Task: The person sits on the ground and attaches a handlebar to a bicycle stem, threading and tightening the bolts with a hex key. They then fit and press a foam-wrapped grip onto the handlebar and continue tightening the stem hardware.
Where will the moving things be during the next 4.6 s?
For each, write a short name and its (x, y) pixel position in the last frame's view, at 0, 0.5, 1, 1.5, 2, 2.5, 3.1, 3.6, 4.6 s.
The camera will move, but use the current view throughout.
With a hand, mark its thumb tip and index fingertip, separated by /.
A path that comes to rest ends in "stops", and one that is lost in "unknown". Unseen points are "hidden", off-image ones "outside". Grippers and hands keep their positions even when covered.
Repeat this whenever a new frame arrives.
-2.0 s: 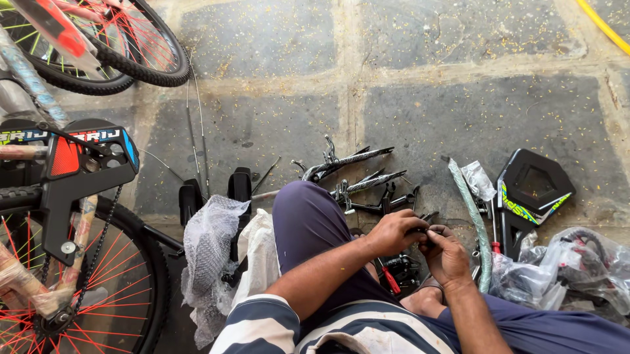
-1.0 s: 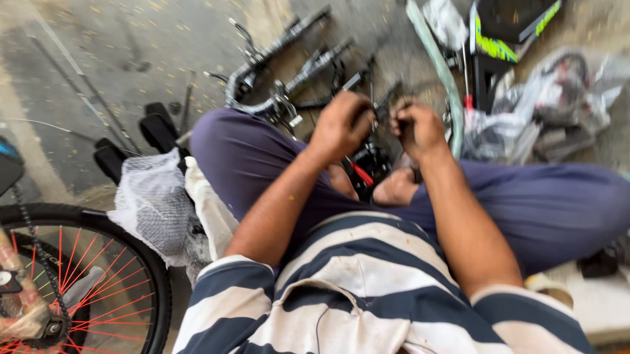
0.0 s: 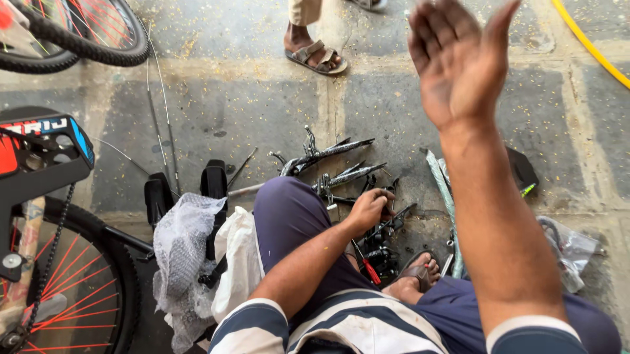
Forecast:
gold and silver coin: hidden hidden hidden (423, 236) (430, 248) hidden hidden hidden hidden
left hand: (387, 196)/(397, 196) (388, 200)/(398, 197) (378, 202)/(378, 187) (378, 205)/(380, 192) (376, 204)/(378, 192) (378, 212)/(382, 200) (409, 240)/(413, 222) (408, 218)/(405, 212) (404, 209)/(399, 180)
right hand: (514, 8)/(437, 7) (494, 27)/(429, 53) (426, 169)/(408, 175) (473, 230)/(429, 224) (492, 235)/(427, 224) outside (422, 227)/(413, 225) (406, 229)/(403, 223) (422, 256)/(429, 245)

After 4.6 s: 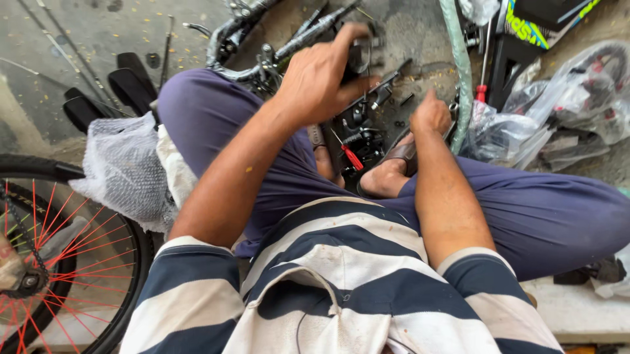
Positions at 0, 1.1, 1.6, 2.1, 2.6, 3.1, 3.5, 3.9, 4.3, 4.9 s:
black handlebar stem: (356, 61) (380, 109) (374, 107) (375, 108) (374, 109) (359, 105) (339, 150) (343, 140) (346, 141) (347, 148)
left hand: (372, 84)/(361, 36) (373, 114)/(379, 82) (384, 124)/(379, 84) (387, 125)/(382, 84) (386, 127)/(380, 88) (381, 119)/(364, 68) (367, 79)/(351, 62) (371, 77)/(359, 46) (372, 78)/(359, 47) (370, 84)/(356, 55)
right hand: (419, 112)/(430, 97) (399, 113)/(394, 105) (391, 99)/(394, 78) (408, 83)/(402, 76) (384, 104)/(398, 80) (441, 57)/(441, 61) (404, 122)/(406, 110) (400, 123)/(398, 122) (401, 124)/(400, 122) (407, 116)/(409, 119)

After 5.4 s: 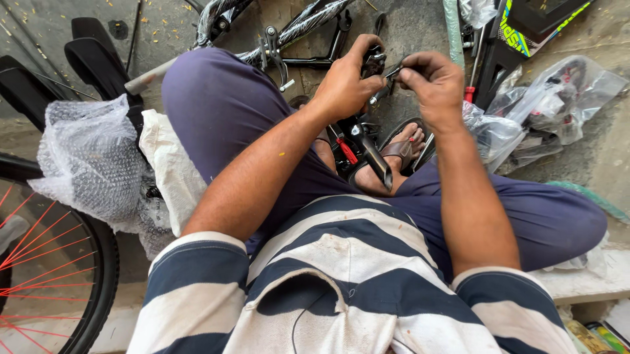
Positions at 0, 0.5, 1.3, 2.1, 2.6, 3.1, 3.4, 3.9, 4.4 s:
black handlebar stem: (358, 131) (338, 160) (337, 175) (335, 180) (338, 180) (340, 182) (344, 181) (349, 182) (350, 179)
short clamp bolt: (398, 71) (381, 73) (386, 83) (387, 82) (388, 82) hidden hidden hidden hidden
left hand: (383, 83)/(379, 46) (388, 93)/(387, 59) (388, 87)/(383, 50) (380, 81)/(386, 43) (381, 80)/(389, 41) (381, 83)/(389, 44) (377, 84)/(387, 45) stops
right hand: (402, 74)/(404, 65) (387, 77)/(390, 70) (385, 89)/(390, 83) (384, 87)/(393, 88) (385, 89)/(393, 87) (389, 82)/(396, 89) (397, 78)/(396, 83) (391, 84)/(394, 90) (392, 79)/(386, 94)

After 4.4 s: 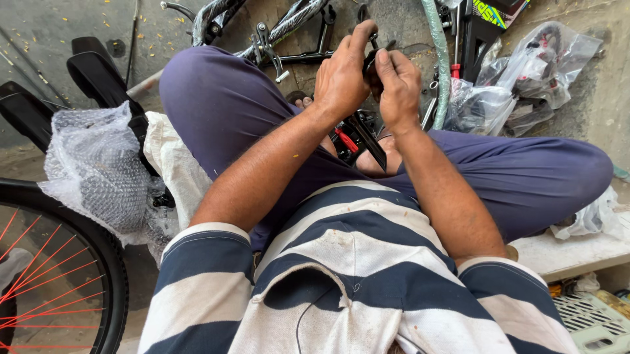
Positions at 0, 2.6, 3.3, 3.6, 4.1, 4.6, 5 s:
black handlebar stem: (356, 122) (322, 95) stops
long black stem bolt: hidden (390, 118) (413, 131) (419, 146) (405, 116) (406, 106) (398, 95)
small black stem cap: hidden hidden (427, 104) (423, 105) (413, 78) (400, 69) (383, 50)
left hand: (372, 70)/(370, 27) (345, 43)/(338, 38) (438, 121)/(435, 93) (438, 116)/(431, 89) (434, 88)/(424, 64) (421, 79)/(403, 72) (407, 59)/(392, 56)
right hand: (380, 52)/(377, 70) (406, 119)/(415, 116) (435, 109)/(420, 93) (435, 126)/(423, 97) (394, 129)/(387, 113) (382, 122)/(392, 114) (397, 107)/(393, 106)

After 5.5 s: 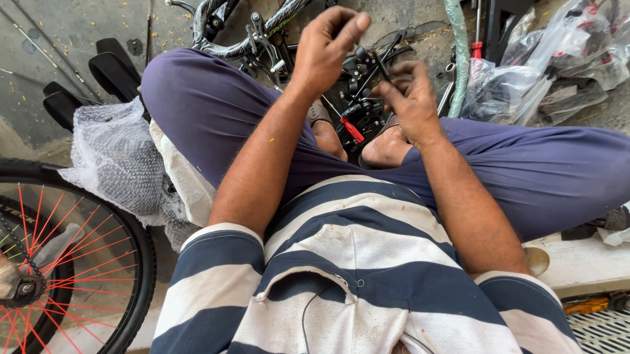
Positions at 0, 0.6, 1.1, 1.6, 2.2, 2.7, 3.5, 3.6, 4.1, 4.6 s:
black handlebar stem: (302, 82) (302, 82) (356, 28) (383, 78) (444, 140) (480, 225) (312, 169) (288, 101) (272, 69) (272, 87)
long black stem bolt: (386, 77) (395, 87) (431, 105) (434, 146) hidden hidden hidden hidden hidden hidden
small black wedge nut: hidden hidden hidden hidden hidden hidden (430, 78) (427, 92) (401, 113) (376, 111)
left hand: (365, 19)/(362, 27) (331, 67)/(326, 64) outside/(348, 3) (376, 17)/(380, 40) (408, 85)/(386, 86) (463, 124)/(463, 70) outside outside outside outside
right hand: (384, 84)/(390, 76) (390, 116)/(384, 99) (461, 148)/(459, 137) (413, 170)/(456, 133) (426, 134)/(462, 92) (465, 167)/(506, 59) (438, 81)/(447, 57) (429, 95)/(428, 82) (386, 118)/(401, 99) (368, 122)/(378, 94)

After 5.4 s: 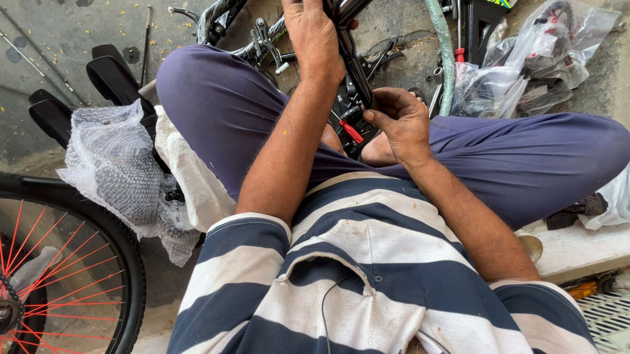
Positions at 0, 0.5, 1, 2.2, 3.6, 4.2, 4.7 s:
black handlebar stem: (349, 47) (351, 40) (349, 34) (351, 38) (346, 47) (345, 35) (345, 29)

